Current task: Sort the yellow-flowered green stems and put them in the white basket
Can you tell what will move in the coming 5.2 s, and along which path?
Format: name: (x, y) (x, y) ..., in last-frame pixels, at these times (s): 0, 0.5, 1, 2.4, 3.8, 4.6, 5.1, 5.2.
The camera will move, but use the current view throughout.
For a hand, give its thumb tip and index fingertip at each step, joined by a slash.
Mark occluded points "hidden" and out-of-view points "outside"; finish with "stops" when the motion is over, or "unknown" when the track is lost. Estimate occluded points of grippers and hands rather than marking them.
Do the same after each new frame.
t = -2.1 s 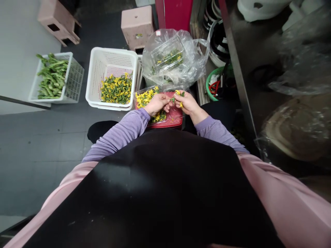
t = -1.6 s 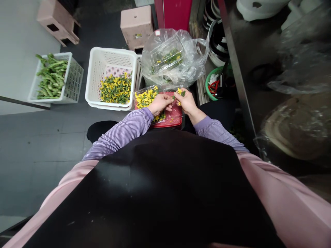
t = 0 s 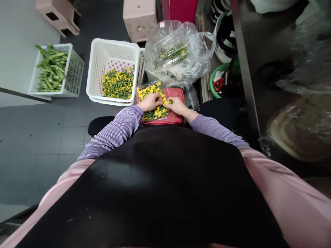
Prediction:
bunch of yellow-flowered green stems: (168, 103) (174, 100) (190, 93) (174, 98) (180, 92) (183, 88) (188, 88) (187, 90)
left hand: (160, 103)/(161, 103) (166, 100)/(168, 100) (166, 107)/(165, 105) (167, 99)/(165, 102) (174, 94)/(171, 97) (178, 91)/(177, 92) (167, 104)/(167, 104) (165, 109)/(166, 108)
right hand: (164, 106)/(166, 103) (169, 101)/(170, 101) (183, 84)/(188, 86) (166, 96)/(168, 95) (173, 87)/(175, 87) (176, 83)/(179, 86) (186, 76)/(187, 81) (183, 79)/(185, 84)

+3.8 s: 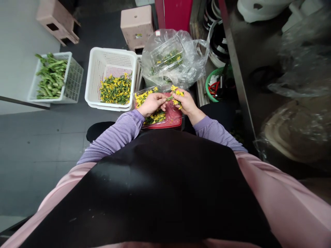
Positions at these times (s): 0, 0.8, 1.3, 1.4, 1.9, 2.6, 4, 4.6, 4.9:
bunch of yellow-flowered green stems: (176, 97) (180, 93) (185, 92) (183, 94) (173, 105) (184, 96) (178, 101) (178, 103) (174, 107)
left hand: (171, 99)/(168, 102) (175, 96)/(174, 97) (165, 108)/(165, 108) (163, 113)/(164, 112) (164, 99)/(164, 101) (160, 117)/(159, 117) (172, 101)/(172, 105) (159, 118)/(157, 120) (160, 111)/(159, 113)
right hand: (169, 92)/(172, 92) (172, 89)/(176, 91) (182, 81)/(183, 86) (179, 84)/(181, 88) (165, 104)/(165, 103) (175, 90)/(180, 89) (169, 97)/(173, 96) (171, 100)/(171, 99) (165, 107)/(169, 106)

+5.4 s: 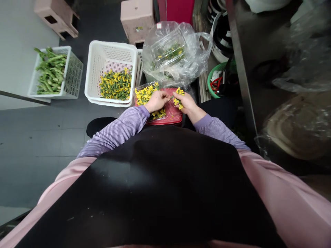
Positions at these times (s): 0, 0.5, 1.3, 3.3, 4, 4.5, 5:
bunch of yellow-flowered green stems: (178, 98) (179, 97) (171, 105) (176, 97) (181, 94) (182, 94) hidden
left hand: (170, 98)/(169, 102) (163, 117)/(161, 118) (165, 103)/(161, 106) (168, 89)/(167, 91) (177, 96)/(174, 98) (176, 95)/(175, 99) (178, 108)/(182, 107)
right hand: (169, 91)/(173, 95) (170, 93)/(173, 94) (161, 102)/(167, 103) (169, 91)/(169, 92) (175, 83)/(176, 90) (177, 84)/(178, 88) unknown

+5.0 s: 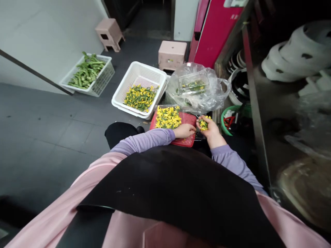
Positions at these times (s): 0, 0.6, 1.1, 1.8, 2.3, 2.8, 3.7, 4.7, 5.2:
bunch of yellow-flowered green stems: hidden hidden hidden (182, 120) (186, 123) (188, 124) (196, 120) (196, 120) (199, 119)
left hand: (192, 132)/(196, 133) (169, 128)/(174, 128) (179, 132)/(176, 134) (183, 120)/(179, 121) (186, 123)/(183, 123) (185, 126)/(185, 125) (189, 124)/(190, 128) (193, 125)/(190, 126) (189, 123)/(191, 123)

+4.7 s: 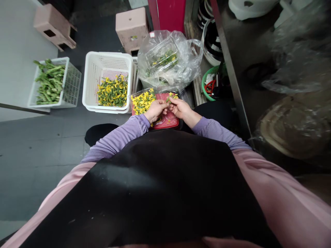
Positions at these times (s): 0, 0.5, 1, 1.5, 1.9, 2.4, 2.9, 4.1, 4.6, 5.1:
left hand: (171, 104)/(168, 107) (167, 103)/(168, 103) (169, 100)/(169, 102) (170, 97)/(172, 94) (159, 107)/(159, 109) (161, 107)/(159, 111) (167, 103)/(166, 107) (160, 104)/(159, 106) (167, 102)/(166, 106) (170, 104)/(169, 109)
right hand: (166, 96)/(170, 100) (170, 97)/(174, 100) (171, 105)/(175, 107) (170, 100)/(173, 99) (171, 98)/(174, 96) (163, 103)/(169, 104) (169, 97)/(172, 99) (164, 106)/(168, 105) (165, 98)/(170, 101) (165, 96)/(173, 101)

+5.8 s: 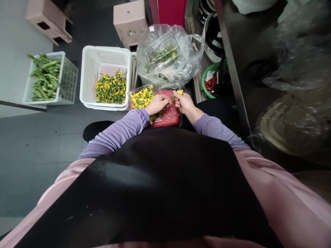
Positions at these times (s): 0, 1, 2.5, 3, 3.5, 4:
bunch of yellow-flowered green stems: (179, 94) (171, 99) (175, 101) (178, 100) (179, 97) (173, 99)
left hand: (168, 100)/(170, 105) (160, 99)/(157, 101) (169, 100)/(168, 101) (169, 96)/(167, 97) (171, 84)/(170, 97) (168, 83)/(172, 98)
right hand: (170, 89)/(176, 94) (161, 102)/(165, 101) (165, 103)/(169, 102) (169, 102)/(173, 102) (168, 94)/(172, 99) (165, 100)/(168, 100)

